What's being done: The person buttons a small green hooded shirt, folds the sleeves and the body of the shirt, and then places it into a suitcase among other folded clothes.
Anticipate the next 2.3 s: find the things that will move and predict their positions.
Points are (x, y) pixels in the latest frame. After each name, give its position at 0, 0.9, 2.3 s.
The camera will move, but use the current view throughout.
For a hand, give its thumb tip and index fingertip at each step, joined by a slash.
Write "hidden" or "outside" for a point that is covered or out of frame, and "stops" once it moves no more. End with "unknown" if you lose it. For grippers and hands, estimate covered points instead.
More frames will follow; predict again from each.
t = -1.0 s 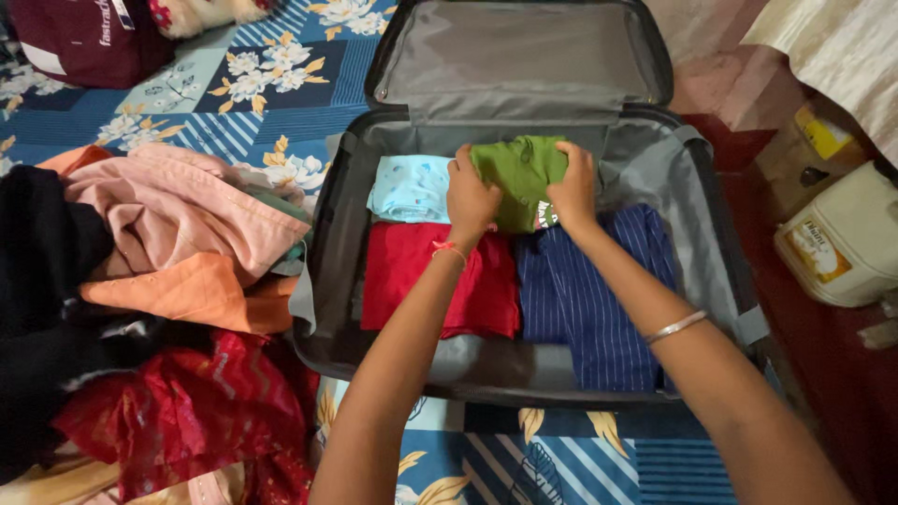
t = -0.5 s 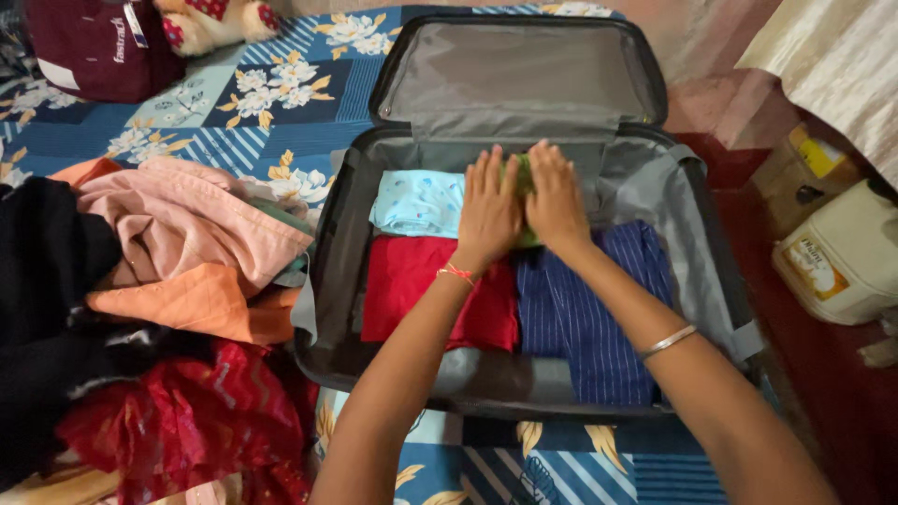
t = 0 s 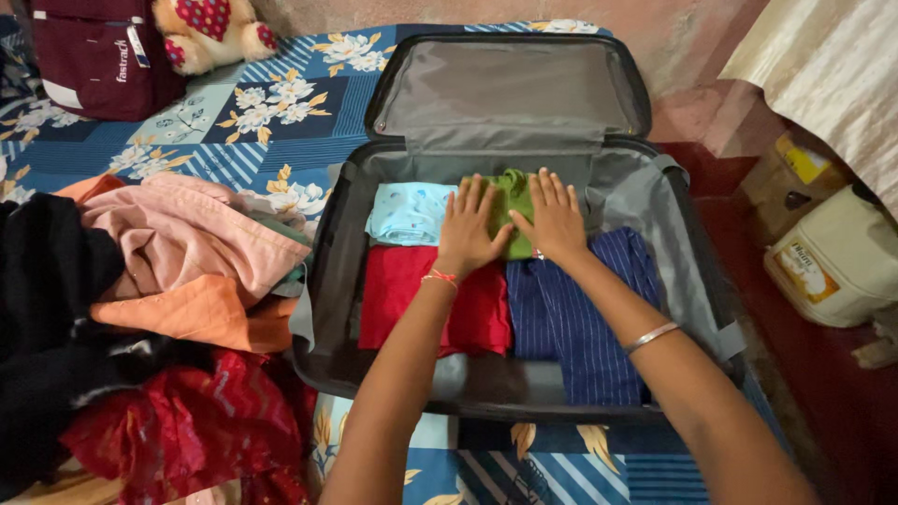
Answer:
left hand: (508, 228)/(491, 189) (531, 223)/(487, 187) (564, 339)/(545, 279)
right hand: (513, 216)/(537, 178) (513, 214)/(535, 184) (553, 315)/(540, 264)

